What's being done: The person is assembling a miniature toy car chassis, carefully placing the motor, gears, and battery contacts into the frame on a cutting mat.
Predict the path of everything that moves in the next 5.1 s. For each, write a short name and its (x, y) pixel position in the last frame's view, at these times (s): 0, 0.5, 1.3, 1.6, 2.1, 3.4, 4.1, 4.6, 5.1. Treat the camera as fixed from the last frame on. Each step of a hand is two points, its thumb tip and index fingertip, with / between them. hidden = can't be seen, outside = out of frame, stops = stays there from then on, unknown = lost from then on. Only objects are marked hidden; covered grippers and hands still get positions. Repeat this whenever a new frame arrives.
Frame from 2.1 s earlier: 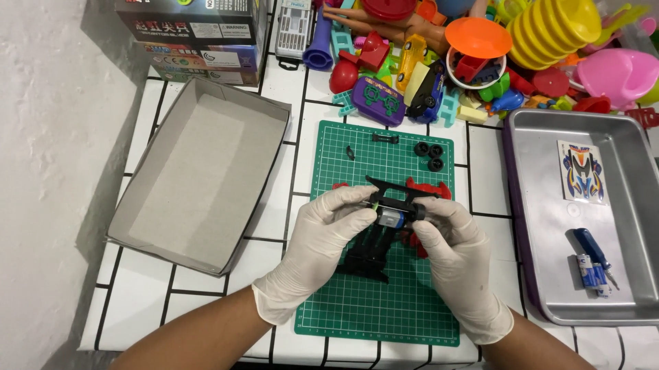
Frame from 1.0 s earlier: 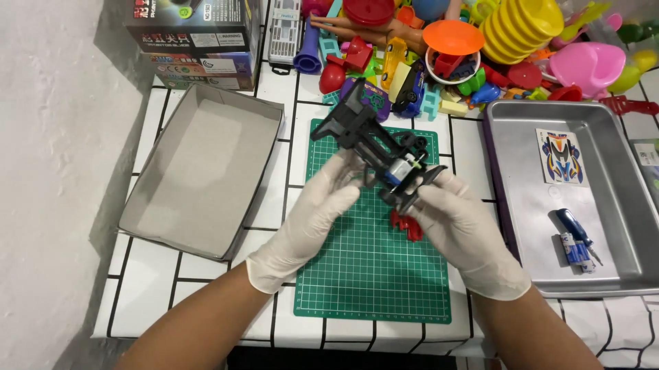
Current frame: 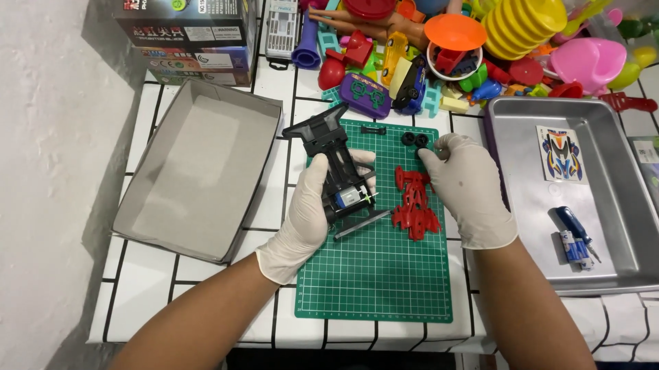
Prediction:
small black wheel: (421, 153) (421, 155) (378, 181) (380, 184) (378, 186) (371, 188) (369, 194) (375, 185) (376, 185)
left hand: (324, 153)/(370, 156) (331, 158)/(376, 161) (321, 154)/(362, 152) (321, 154)/(360, 151) (323, 154)/(360, 151) (326, 159)/(359, 155) (328, 159)/(357, 154) (340, 152)/(366, 149) (351, 161)/(368, 149)
right hand: (422, 152)/(435, 147) (418, 163)/(426, 154) (380, 192)/(375, 172) (386, 187)/(381, 182) (382, 189)/(384, 189) (376, 195)/(373, 189) (371, 200)/(370, 196) (380, 191)/(377, 183) (378, 192)/(374, 171)

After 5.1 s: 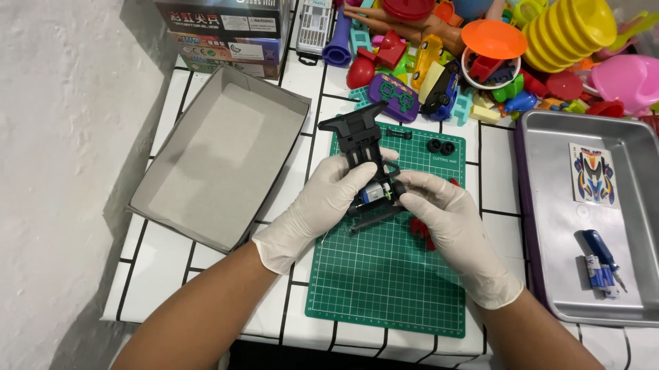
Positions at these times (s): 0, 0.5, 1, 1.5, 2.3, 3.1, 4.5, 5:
right hand: (400, 198)/(397, 175) (426, 181)/(406, 174) (419, 192)/(408, 174) (411, 200)/(407, 174) (409, 197)/(404, 180) (406, 196)/(397, 190) (407, 198)/(398, 182) (409, 192)/(394, 196)

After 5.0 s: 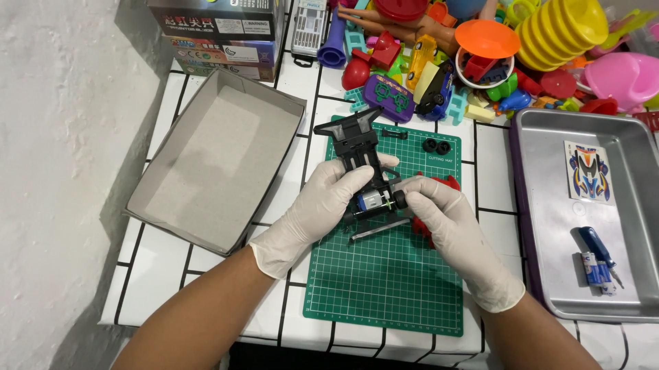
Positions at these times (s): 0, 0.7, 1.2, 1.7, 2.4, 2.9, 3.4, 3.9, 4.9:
black toy car chassis with motor: (362, 172) (358, 173) (353, 175) (351, 175) (350, 176) (358, 173) stops
small black wheel: (399, 199) (396, 200) (390, 203) (388, 203) (386, 204) (392, 199) (396, 201) (395, 199) (395, 194)
left hand: (377, 168)/(396, 160) (377, 169)/(390, 164) (367, 175)/(384, 182) (367, 176)/(383, 183) (373, 179)/(389, 190) (373, 167)/(388, 180) (383, 163)/(396, 179) (376, 164)/(392, 173) (378, 164)/(391, 167)
right hand: (404, 191)/(390, 196) (395, 204)/(386, 192) (391, 209)/(381, 194) (388, 210)/(379, 192) (385, 211)/(377, 193) (395, 209)/(387, 192) (402, 202)/(390, 182) (416, 186)/(395, 203) (399, 195)/(394, 179)

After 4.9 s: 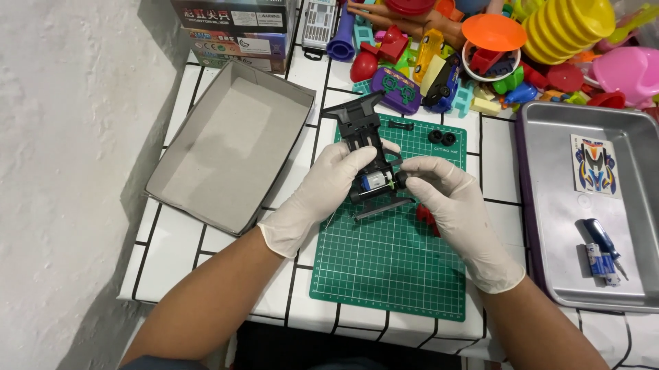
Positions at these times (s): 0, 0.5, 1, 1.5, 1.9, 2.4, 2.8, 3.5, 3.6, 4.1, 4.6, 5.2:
black toy car chassis with motor: (369, 156) (309, 114) (309, 111) (312, 103) (394, 190) (392, 199) (391, 197) (393, 202) (394, 202) (386, 206) stops
small black wheel: (402, 179) (359, 113) (355, 109) (359, 120) (407, 225) (407, 232) stops
small black wheel: (435, 137) (435, 137) (435, 137) (435, 137) (435, 137) (435, 137) (435, 137) (435, 137) (435, 137) (439, 135) (428, 133) (388, 147)
thin metal axle rod: (332, 218) (332, 218) (324, 216) (340, 205) (456, 122) (501, 112) (503, 112) (513, 116) (518, 115) (532, 111) (490, 132) (421, 145)
left hand: (385, 146)/(398, 150) (316, 90)/(322, 95) (310, 98)/(312, 92) (309, 92)/(311, 90) (407, 194)/(396, 186) (395, 197)/(375, 173) (389, 196)/(368, 178) (391, 199)/(373, 191) (392, 199)/(373, 191) (437, 146)/(432, 129) (430, 148)/(431, 125) (396, 149)/(402, 131)
right hand: (405, 180)/(401, 164) (372, 197)/(367, 189) (335, 203)/(341, 204) (348, 189)/(354, 192) (454, 136)/(454, 118) (481, 135)/(485, 105) (483, 135)/(488, 105) (488, 135)/(494, 107) (492, 133)/(498, 105) (509, 129)/(507, 118) (473, 138)/(469, 131) (420, 160)/(415, 154)

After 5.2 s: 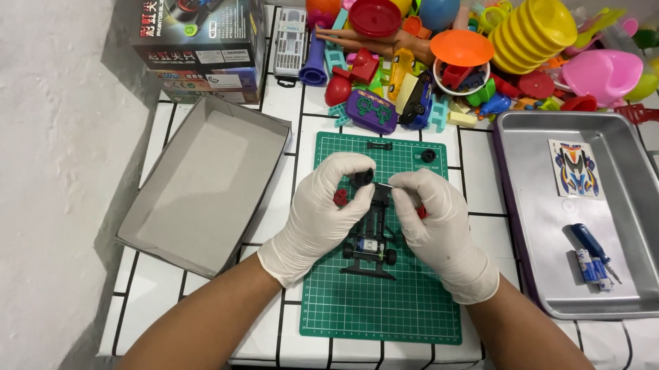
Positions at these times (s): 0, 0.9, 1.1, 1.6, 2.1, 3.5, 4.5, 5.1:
small black wheel: (362, 178) (369, 188) (369, 188) (372, 190) (376, 191) (347, 162) (445, 163) (465, 161)
thin metal axle rod: (387, 186) (389, 189) (389, 189) (390, 190) (393, 191) (380, 156) (428, 142) (444, 147)
left hand: (371, 180)/(374, 163) (383, 195)/(383, 169) (382, 195)/(381, 168) (382, 197)/(387, 171) (381, 195)/(387, 171) (358, 167)/(360, 144) (373, 213)/(349, 212) (365, 209)/(353, 220)
right hand: (398, 186)/(391, 181) (400, 191)/(392, 187) (400, 190)/(393, 186) (401, 194)/(392, 190) (403, 192)/(393, 192) (454, 159)/(445, 141) (433, 163)/(438, 147) (458, 160)/(469, 138)

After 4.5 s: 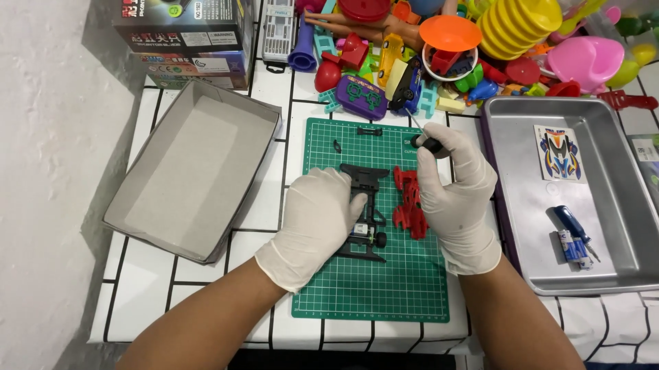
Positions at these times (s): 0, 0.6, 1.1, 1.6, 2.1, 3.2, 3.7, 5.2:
black toy car chassis with motor: (364, 211) (366, 210) (366, 187) (361, 177) (359, 177) (362, 177) (363, 177) (364, 217)
small black wheel: (381, 239) (381, 241) (386, 221) (386, 214) (384, 215) (379, 212) (377, 213) hidden
small black wheel: (433, 145) (453, 142) (446, 146) (438, 151) (441, 153) (401, 149) (398, 152) hidden
thin metal axle rod: (417, 124) (432, 129) (415, 135) (409, 145) (409, 146) (390, 149) hidden hidden
left hand: (363, 197)/(340, 197) (356, 193)/(344, 205) (355, 167)/(350, 163) (353, 154)/(359, 149) (351, 152)/(359, 147) (364, 158)/(364, 152) (366, 160)/(365, 156) (363, 151)/(402, 184)
right hand: (421, 145)/(426, 129) (446, 142)/(456, 120) (437, 149)/(446, 130) (430, 156)/(438, 137) (435, 158)/(441, 141) (403, 152)/(401, 134) (400, 157)/(400, 143) (371, 195)/(362, 180)

